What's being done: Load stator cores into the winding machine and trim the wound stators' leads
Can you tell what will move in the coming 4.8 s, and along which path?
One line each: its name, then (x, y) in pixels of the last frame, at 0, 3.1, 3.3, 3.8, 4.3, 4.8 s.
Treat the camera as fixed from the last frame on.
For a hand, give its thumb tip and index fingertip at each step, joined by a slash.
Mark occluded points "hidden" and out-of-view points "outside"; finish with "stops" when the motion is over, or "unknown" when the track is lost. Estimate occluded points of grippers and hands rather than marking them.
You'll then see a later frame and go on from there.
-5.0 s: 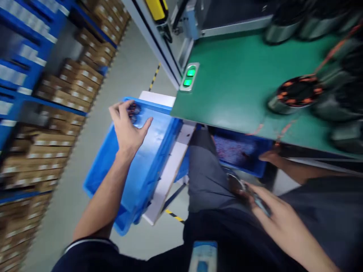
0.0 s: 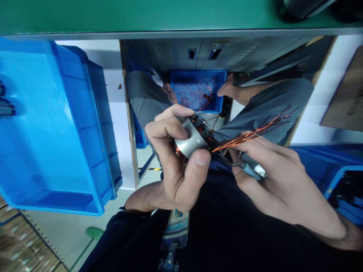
cutters with grey-blue handles: (238, 161) (211, 148) (208, 147) (193, 94) (242, 158) (244, 158)
copper-wound stator: (193, 138) (181, 143) (178, 143) (176, 100) (197, 147) (203, 149)
left hand: (210, 161)/(186, 136) (194, 164)/(178, 144) (193, 167)/(177, 147) (184, 97)/(175, 97) unknown
right hand: (235, 169)/(224, 160) (215, 154)/(215, 159) (214, 154)/(211, 160) (189, 89)/(189, 108) (210, 172)/(209, 158) (242, 166)/(228, 143)

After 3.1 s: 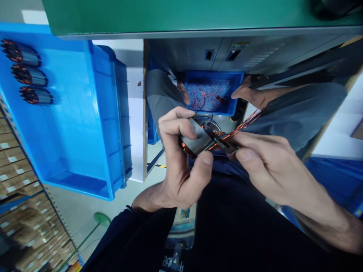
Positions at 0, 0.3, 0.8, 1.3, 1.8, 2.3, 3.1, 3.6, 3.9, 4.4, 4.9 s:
cutters with grey-blue handles: (226, 145) (222, 144) (209, 93) (258, 157) (259, 160) (255, 162) (258, 154) (258, 161) (259, 151) (252, 157) (247, 159)
copper-wound stator: (197, 137) (195, 136) (191, 99) (212, 143) (218, 145) (217, 140) (216, 140) (219, 144) (218, 143) (214, 147) (215, 149)
left hand: (209, 158)/(194, 137) (209, 160)/(194, 139) (200, 96)/(190, 95) unknown
right hand: (230, 151)/(229, 157) (229, 151)/(224, 158) (206, 88)/(203, 107) (223, 169)/(222, 156) (256, 168)/(244, 141) (245, 166)/(235, 135) (250, 155)/(237, 121) (248, 159)/(242, 130) (248, 156)/(240, 121) (247, 153)/(233, 121) (240, 160)/(224, 125)

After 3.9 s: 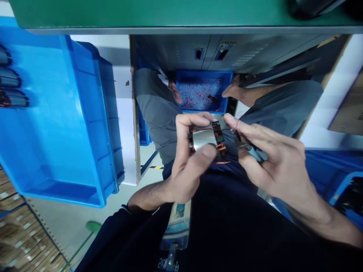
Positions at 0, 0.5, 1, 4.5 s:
cutters with grey-blue handles: (247, 147) (241, 153) (236, 155) (211, 106)
left hand: (214, 153)/(210, 127) (209, 138)/(206, 137) (208, 144)/(202, 140) (217, 90)/(215, 102)
right hand: (238, 153)/(228, 118) (237, 150)/(220, 118) (231, 156)/(213, 123) (211, 87)/(212, 88)

